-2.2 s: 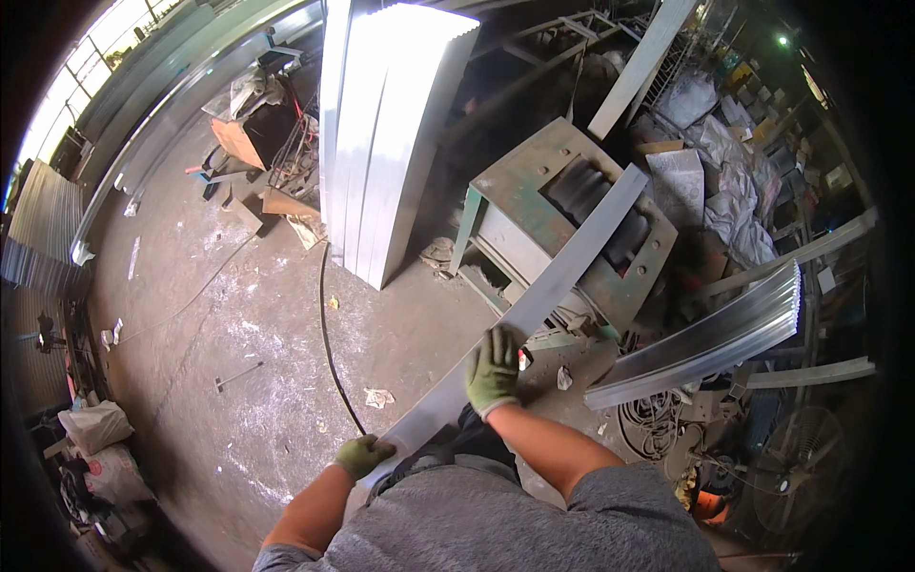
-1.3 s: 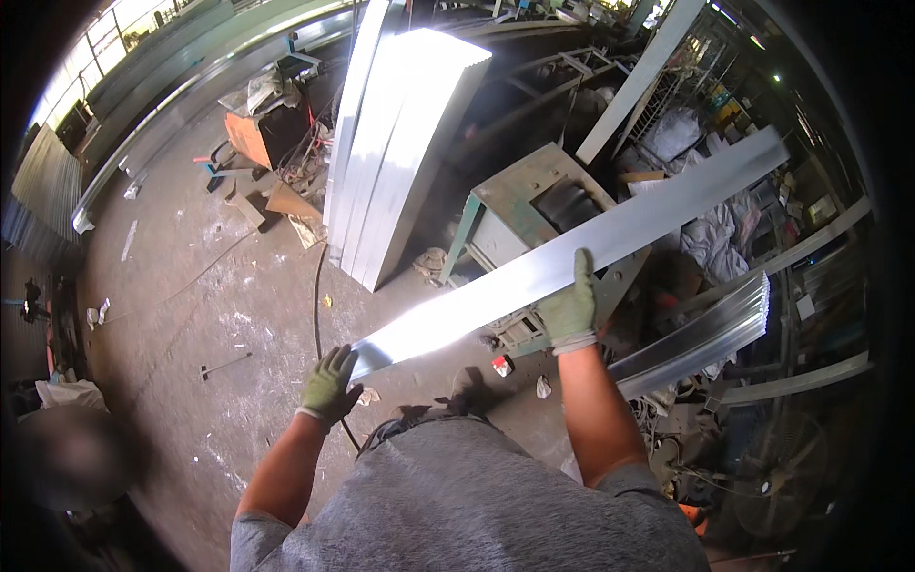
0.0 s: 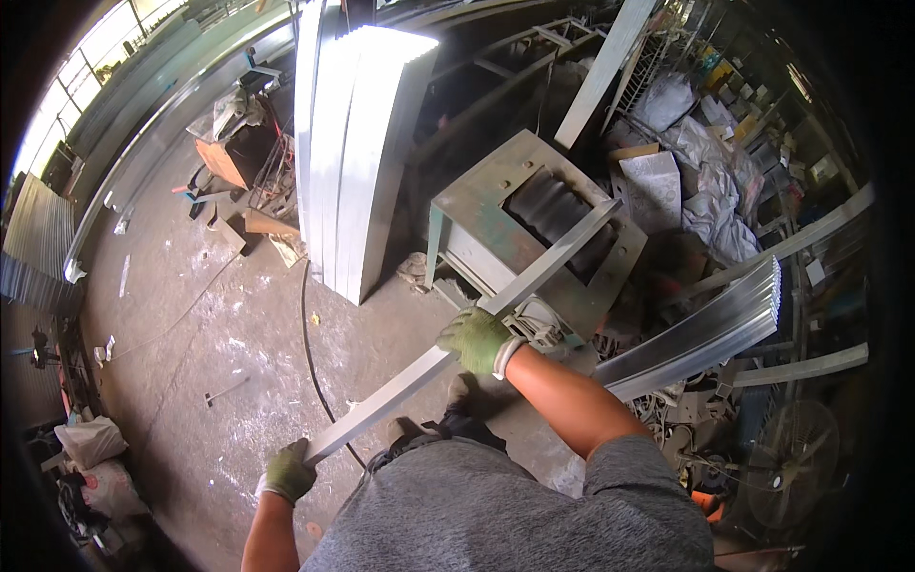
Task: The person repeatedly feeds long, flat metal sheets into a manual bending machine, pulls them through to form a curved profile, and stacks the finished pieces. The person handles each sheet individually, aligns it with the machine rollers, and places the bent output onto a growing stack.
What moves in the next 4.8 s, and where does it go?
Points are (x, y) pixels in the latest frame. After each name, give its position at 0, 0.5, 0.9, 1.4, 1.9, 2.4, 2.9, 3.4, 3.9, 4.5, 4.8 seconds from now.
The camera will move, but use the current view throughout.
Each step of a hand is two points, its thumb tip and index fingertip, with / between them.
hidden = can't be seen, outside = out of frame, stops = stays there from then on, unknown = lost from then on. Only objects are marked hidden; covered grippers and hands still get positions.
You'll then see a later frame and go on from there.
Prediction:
long flat silver metal bar: (469, 329) (526, 281) (505, 303) (467, 352) (509, 294) (526, 283) (489, 327) (452, 368) (474, 339) (520, 284) (495, 313)
left hand: (312, 460)/(307, 446) (424, 392)/(414, 389) (393, 431)/(387, 426) (335, 491)/(330, 478) (415, 414)/(404, 412) (461, 348)/(445, 366) (393, 419)/(387, 432) (341, 472)/(338, 477) (348, 444)/(347, 453) (426, 415)/(424, 394) (381, 448)/(386, 428)
right hand: (460, 350)/(444, 342) (545, 269)/(537, 263) (507, 299)/(498, 293) (434, 388)/(429, 378) (506, 294)/(496, 278) (522, 246)/(528, 251) (462, 320)/(470, 319) (401, 384)/(411, 381) (425, 360)/(427, 349) (474, 270)/(490, 289) (434, 317)/(453, 334)

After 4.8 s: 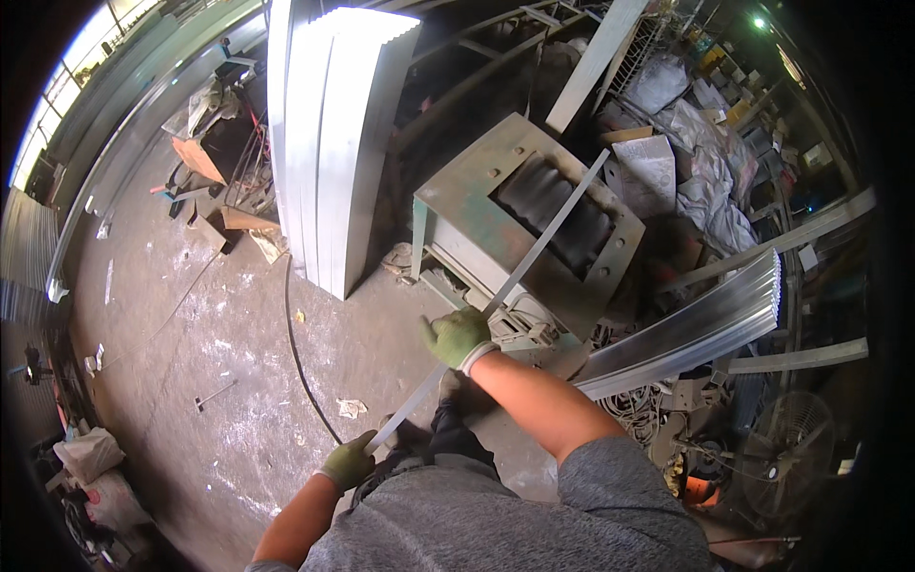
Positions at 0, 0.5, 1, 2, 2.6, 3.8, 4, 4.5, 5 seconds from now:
long flat silver metal bar: (486, 313) (444, 374) (508, 276) (499, 298) (441, 370) (443, 347) (459, 325) (478, 307) (484, 302)
left hand: (372, 456)/(376, 435) (323, 508)/(323, 490) (407, 412)/(398, 394) (402, 395)/(396, 407) (334, 468)/(333, 473) (324, 463)/(319, 467) (346, 445)/(336, 445) (353, 442)/(341, 418) (377, 426)/(358, 398)
right hand: (421, 321)/(442, 337) (355, 430)/(376, 437) (462, 287)/(476, 294) (460, 287)/(474, 297) (382, 380)/(398, 387) (384, 404)/(391, 381) (422, 367)/(429, 343) (458, 356)/(450, 322) (470, 348)/(469, 302)

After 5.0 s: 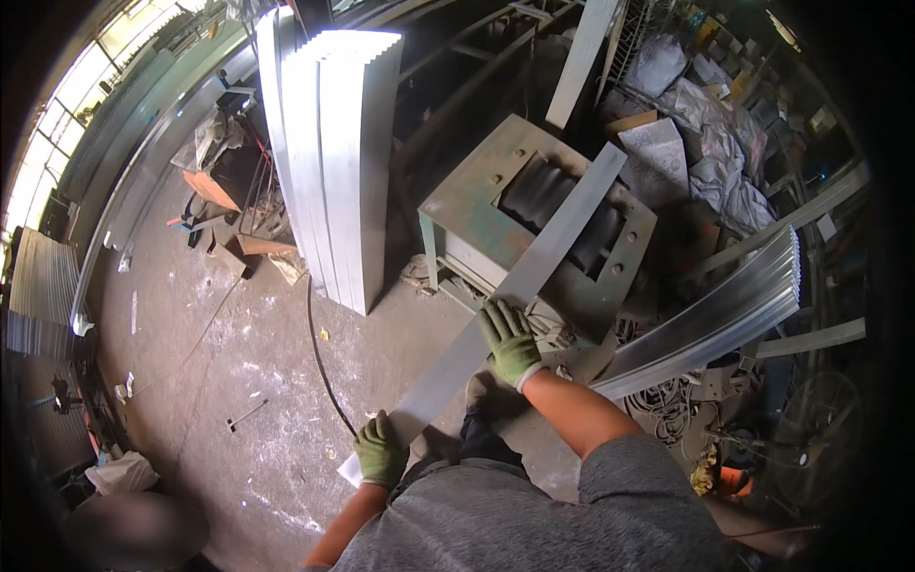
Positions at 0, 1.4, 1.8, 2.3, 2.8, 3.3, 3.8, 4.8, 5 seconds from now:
long flat silver metal bar: (497, 310) (441, 330) (432, 295) (220, 227) (230, 182) (262, 178) (287, 164) (293, 143) (294, 144)
left hand: (400, 438)/(380, 412) (424, 391)/(372, 328) (457, 288)/(382, 224) (253, 219)/(201, 188) (252, 178)/(217, 159) (284, 172)/(249, 152) (310, 160)/(281, 145) (312, 132)/(296, 130) (312, 134)/(298, 129)
right hand: (488, 357)/(482, 311) (449, 337)/(443, 332) (424, 355)/(418, 332) (531, 331)/(525, 331) (518, 367)/(517, 370) (509, 364)/(509, 362) (486, 374)/(485, 374) (484, 384)/(484, 381) (481, 376)/(478, 379)

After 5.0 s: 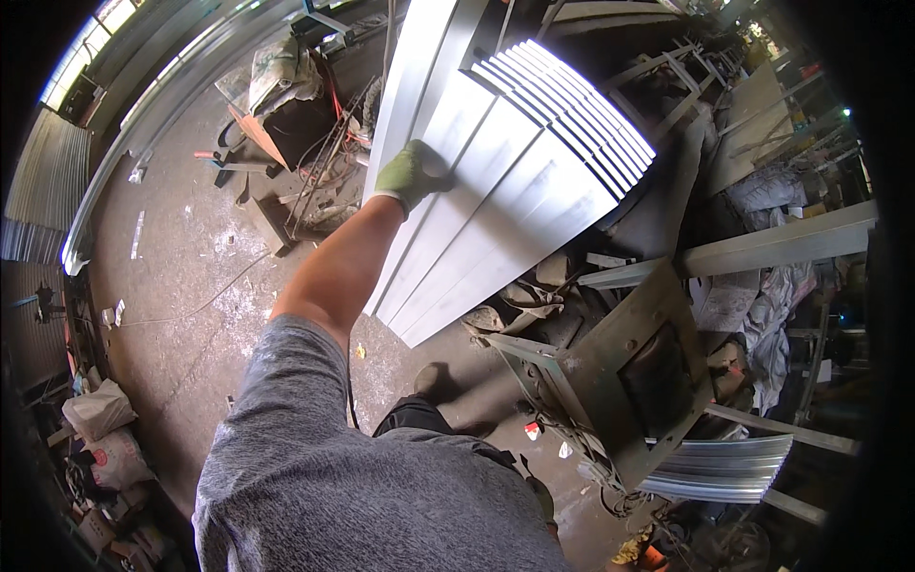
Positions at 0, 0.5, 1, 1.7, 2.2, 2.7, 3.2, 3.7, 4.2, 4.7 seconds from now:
long flat silver metal bar: (419, 180) (414, 193) (416, 203) hidden hidden hidden hidden hidden hidden hidden
long flat silver metal bar: hidden hidden hidden hidden (685, 489) (688, 484) (688, 489) (678, 535) (636, 538) (556, 487)
left hand: (452, 183)/(428, 157) (454, 182)/(431, 159) (444, 184)/(426, 168) (388, 416)/(376, 393) (397, 450)/(374, 425) (417, 470)/(389, 448) (412, 480)/(384, 459) (462, 483)/(449, 456) (468, 516)/(477, 485) (440, 529)/(443, 518)
right hand: (528, 482)/(523, 482) (524, 485)/(518, 484) (518, 486)/(520, 478) (582, 505)/(577, 508) (681, 493)/(686, 507) (716, 471)/(720, 486) (716, 478)/(717, 491) (694, 538)/(702, 537) (690, 558)/(697, 540) (594, 489)/(580, 457)

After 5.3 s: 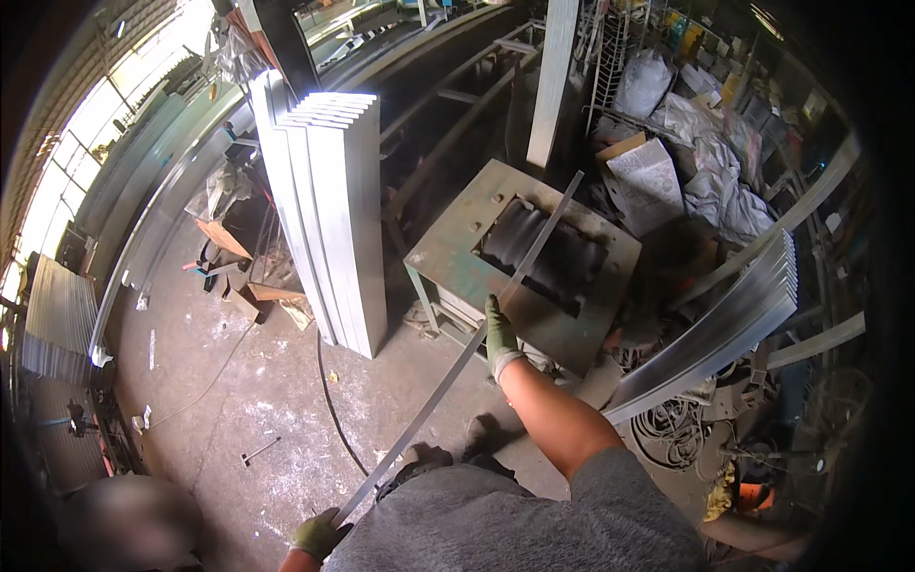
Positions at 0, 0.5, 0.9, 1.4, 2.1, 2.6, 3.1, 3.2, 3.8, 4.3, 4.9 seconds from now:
long flat silver metal bar: (472, 346) (481, 335) (461, 370) (429, 407) (513, 281) (567, 198) (562, 216) (558, 221) (473, 372) (458, 393) (498, 332)
left hand: (346, 526)/(339, 515) (368, 495)/(363, 487) (340, 527)/(338, 515) (315, 542)/(314, 532) (411, 428)/(408, 423) (501, 297)/(495, 296) (495, 317)/(486, 316) (485, 337)/(473, 340) (369, 509)/(368, 503) (354, 531)/(348, 515) (427, 432)/(412, 443)
right hand: (491, 296)/(488, 304) (512, 264)/(507, 293) (475, 319)/(475, 340) (427, 382)/(437, 385) (500, 348)/(484, 351) (582, 459)/(572, 471) (547, 455)/(540, 464) (547, 446)/(540, 457) (466, 378)/(468, 377) (450, 368)/(465, 365) (516, 258)/(532, 247)

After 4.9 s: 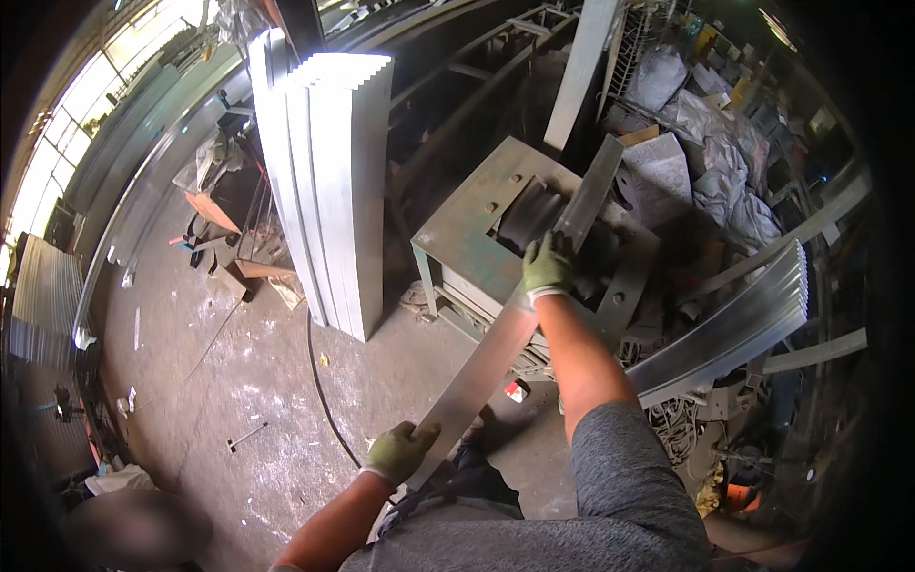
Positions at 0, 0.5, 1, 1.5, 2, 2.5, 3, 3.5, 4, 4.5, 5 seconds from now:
long flat silver metal bar: (512, 323) (508, 340) (470, 387) (453, 413) (531, 289) (594, 199) (579, 210) (578, 222) (519, 326) (471, 396) (544, 276)
left hand: (433, 431)/(414, 440) (411, 447)/(401, 460) (353, 509)/(352, 514) (325, 534)/(327, 535) (442, 406)/(423, 410) (545, 275)/(511, 283) (526, 304)/(495, 315) (536, 309)/(509, 319) (447, 432)/(427, 437) (372, 510)/(367, 510) (461, 405)/(452, 388)
right hand: (533, 244)/(549, 233) (522, 272)/(538, 253) (442, 381)/(466, 356) (407, 446)/(425, 413) (490, 332)/(503, 306) (549, 258)/(562, 240) (535, 262)/(556, 240) (544, 267)/(561, 246) (461, 398)/(485, 368) (423, 466)/(424, 445) (502, 294)/(512, 297)

